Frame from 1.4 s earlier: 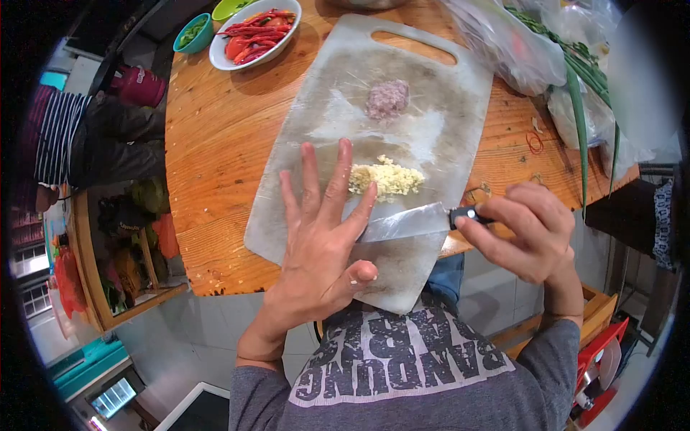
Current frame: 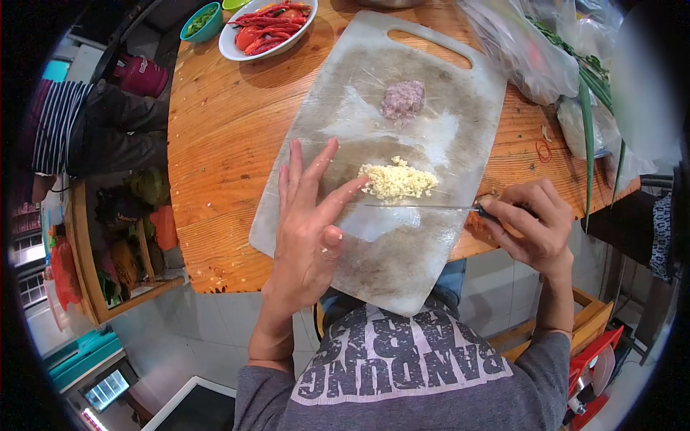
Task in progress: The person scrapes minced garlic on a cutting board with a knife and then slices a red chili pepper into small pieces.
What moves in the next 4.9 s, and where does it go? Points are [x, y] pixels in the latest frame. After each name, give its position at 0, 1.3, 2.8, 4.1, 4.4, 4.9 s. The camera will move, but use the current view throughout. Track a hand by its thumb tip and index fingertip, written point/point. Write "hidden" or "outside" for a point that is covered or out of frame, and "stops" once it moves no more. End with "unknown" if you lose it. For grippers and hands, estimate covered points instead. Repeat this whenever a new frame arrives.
black-handled kitchen knife: [444, 208] [419, 149] [460, 213] [427, 194] [438, 215] [445, 190]
pile of minced garlic: [397, 180] [376, 179] [406, 181] [387, 186] [391, 177] [388, 184]
left hand: [352, 235]/[363, 180] [276, 250]/[265, 167] [311, 249]/[298, 174] [429, 272]/[430, 206] [407, 246]/[384, 167] [370, 199]/[388, 180]
right hand: [487, 219]/[490, 201] [468, 145]/[454, 128] [470, 256]/[475, 231] [458, 229]/[450, 203] [472, 246]/[463, 217] [476, 220]/[472, 190]

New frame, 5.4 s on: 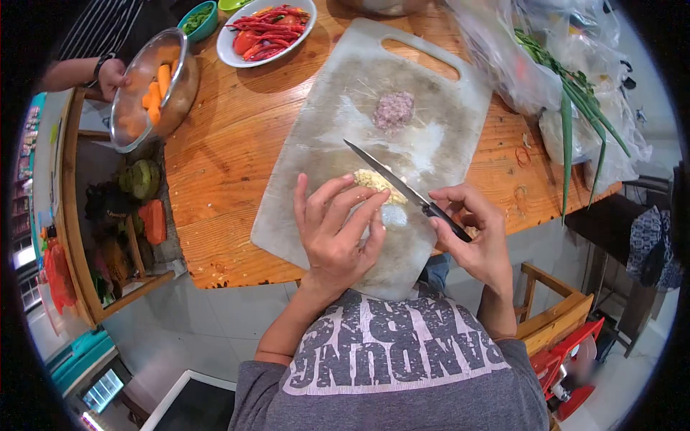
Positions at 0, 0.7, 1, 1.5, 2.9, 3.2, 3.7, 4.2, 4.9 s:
black-handled kitchen knife: [408, 191] [407, 190] [395, 193] [390, 224] [433, 207] [423, 200] [421, 196] [395, 163] [421, 169]
left hand: [371, 214]/[386, 195] [386, 228]/[407, 205] [390, 227]/[414, 204] [345, 227]/[347, 204] [137, 356]/[136, 357] [191, 276]/[163, 277] [296, 250]/[243, 229] [299, 245]/[253, 222] [306, 245]/[264, 219]
right hand: [434, 219]/[434, 195] [440, 215]/[446, 193] [430, 219]/[438, 195] [434, 229]/[424, 198] [471, 207]/[460, 187] [461, 187]/[445, 172] [464, 190]/[447, 170] [444, 160]/[422, 144] [460, 175]/[443, 156]

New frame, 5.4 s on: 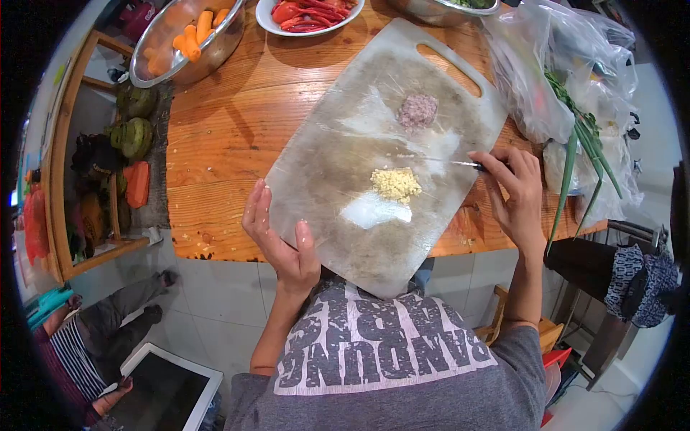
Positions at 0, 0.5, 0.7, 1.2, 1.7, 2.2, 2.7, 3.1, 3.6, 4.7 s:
black-handled kitchen knife: [451, 162] [464, 189] [456, 199] [443, 188] [391, 217] [416, 202] [401, 201] [396, 202] [401, 195] [404, 191]
left hand: [303, 224]/[263, 188] [122, 278]/[107, 282] [123, 354]/[123, 352] [122, 287]/[106, 288] [312, 188]/[292, 137] [337, 187]/[355, 146] [329, 173]/[338, 115] [327, 172]/[329, 108] [334, 170]/[338, 109] [338, 173]/[342, 108]
right hand: [488, 178]/[476, 154] [496, 196]/[488, 177] [495, 192]/[482, 179] [480, 189]/[462, 167] [412, 255]/[412, 225] [433, 245]/[436, 216] [414, 234]/[418, 214] [415, 231]/[414, 211] [421, 226]/[419, 202] [427, 217]/[422, 201]

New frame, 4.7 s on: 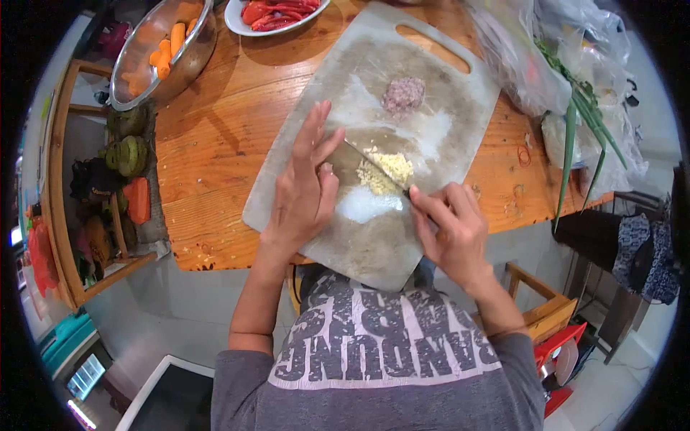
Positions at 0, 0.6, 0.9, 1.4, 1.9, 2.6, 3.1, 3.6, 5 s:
left hand: [322, 170]/[313, 104] [316, 169]/[304, 101] [328, 171]/[325, 105] [326, 170]/[325, 99] [323, 174]/[313, 102] [336, 172]/[339, 100] [333, 164]/[346, 80] [325, 173]/[338, 101] [309, 167]/[309, 96]
right hand: [422, 207]/[413, 191] [412, 219]/[406, 196] [429, 215]/[419, 190] [423, 213]/[416, 187] [416, 222]/[409, 196] [425, 209]/[418, 185] [420, 215]/[417, 194] [420, 225]/[413, 203] [405, 221]/[399, 198]

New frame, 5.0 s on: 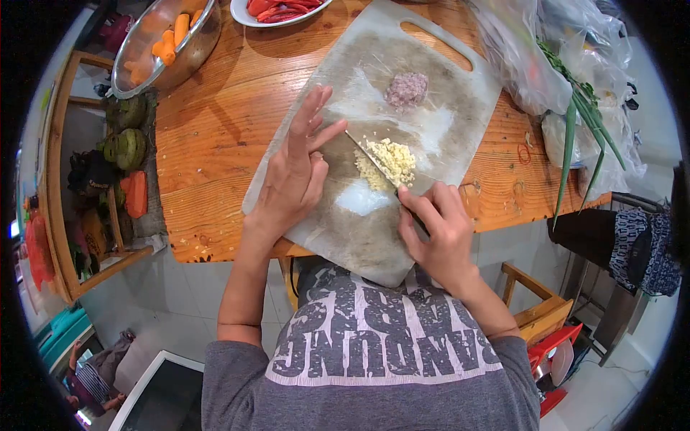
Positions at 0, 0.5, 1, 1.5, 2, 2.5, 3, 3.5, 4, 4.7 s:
black-handled kitchen knife: [387, 176] [391, 165] [405, 192] [408, 197] [408, 127] [410, 142] [409, 164] [408, 170] [399, 169] [409, 166]
left hand: [313, 158]/[316, 86] [316, 160]/[324, 87] [310, 149]/[291, 94] [307, 150]/[308, 98] [304, 147]/[302, 91] [321, 163]/[343, 116] [328, 173]/[352, 113] [325, 158]/[338, 91] [327, 158]/[339, 89] [336, 163]/[356, 97]
right hand: [407, 214]/[402, 190] [413, 201]/[409, 181] [413, 227]/[415, 210] [437, 229]/[434, 204] [461, 147]/[445, 123] [458, 152]/[439, 133] [444, 195]/[433, 169] [443, 202]/[430, 174] [428, 207]/[420, 178] [440, 199]/[428, 172]

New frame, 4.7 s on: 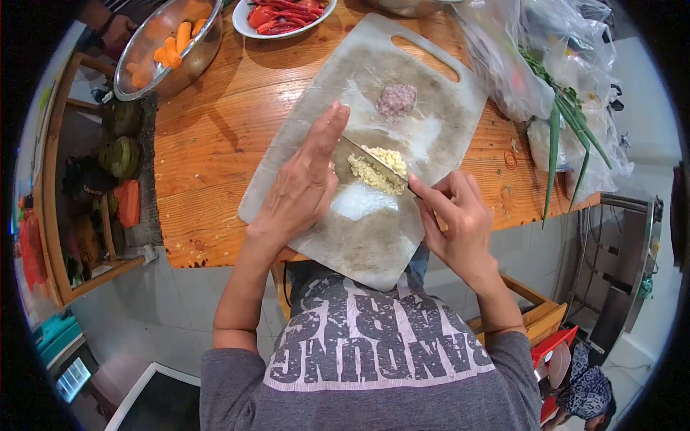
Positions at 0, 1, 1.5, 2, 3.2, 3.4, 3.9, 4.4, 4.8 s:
left hand: [324, 171]/[343, 107] [325, 161]/[333, 94] [327, 152]/[346, 90] [324, 155]/[334, 89] unknown

